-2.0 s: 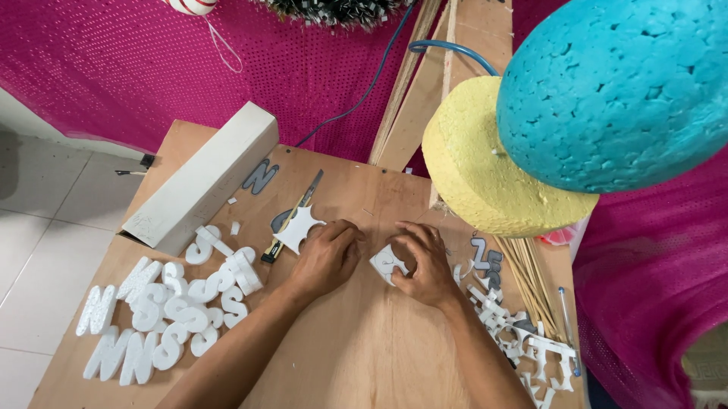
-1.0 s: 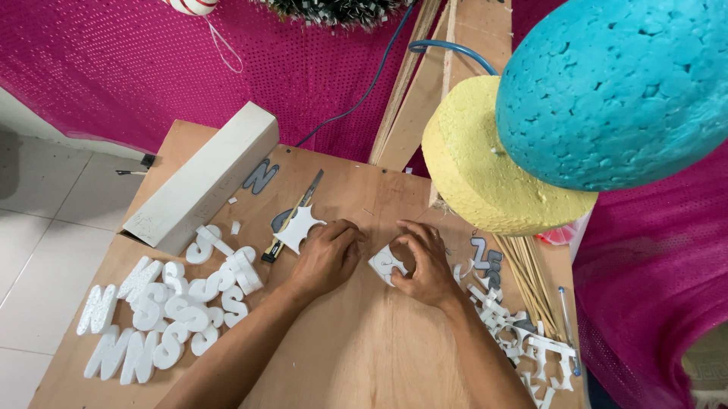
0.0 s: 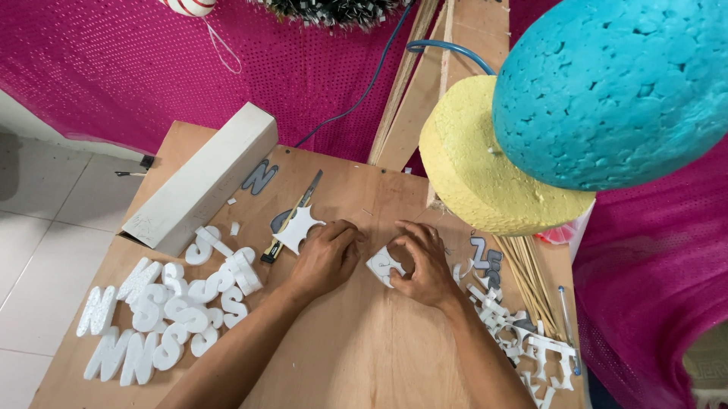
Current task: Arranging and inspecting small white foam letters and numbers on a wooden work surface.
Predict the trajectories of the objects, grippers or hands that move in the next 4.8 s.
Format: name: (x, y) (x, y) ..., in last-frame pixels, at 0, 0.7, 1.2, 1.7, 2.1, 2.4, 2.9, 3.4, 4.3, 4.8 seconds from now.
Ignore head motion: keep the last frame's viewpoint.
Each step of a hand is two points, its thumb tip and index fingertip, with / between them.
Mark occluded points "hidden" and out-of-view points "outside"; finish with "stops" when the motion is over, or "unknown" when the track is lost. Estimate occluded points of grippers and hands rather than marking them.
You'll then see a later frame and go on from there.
left hand: (353, 242)/(362, 241) (353, 243)/(360, 242) (375, 282)/(373, 238) (379, 291)/(374, 239) (379, 287)/(376, 241) (378, 285)/(376, 242) (378, 286)/(376, 242) (378, 285)/(377, 244) (372, 285)/(375, 243) (372, 285)/(374, 243)
right hand: (393, 274)/(391, 249) (392, 274)/(388, 249) (390, 274)/(388, 248) (389, 274)/(389, 248) (389, 275)/(388, 248) (388, 275)/(388, 249) (387, 274)/(388, 249) (387, 274)/(387, 249) (405, 251)/(395, 240) (403, 252)/(395, 240)

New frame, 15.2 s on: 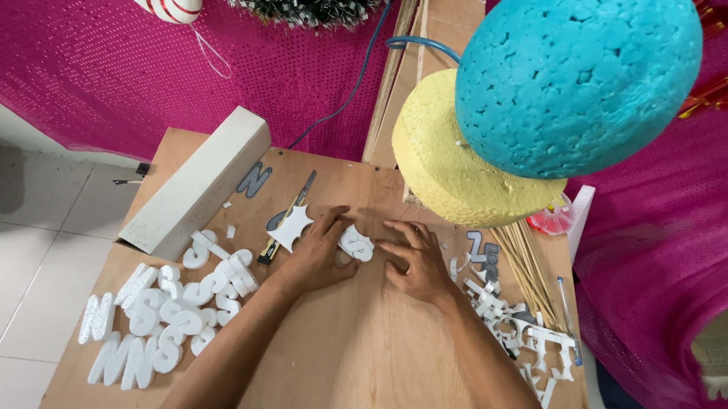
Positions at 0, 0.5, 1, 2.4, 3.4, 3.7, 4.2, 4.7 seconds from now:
left hand: (357, 265)/(353, 223) (357, 262)/(352, 221) (358, 261)/(353, 219) (358, 254)/(349, 237) (343, 252)/(352, 237) (343, 252)/(352, 237) (341, 250)/(355, 237) (342, 253)/(358, 237)
right hand: (388, 267)/(379, 249) (388, 267)/(375, 244) (389, 267)/(375, 242) (383, 259)/(377, 239) stops

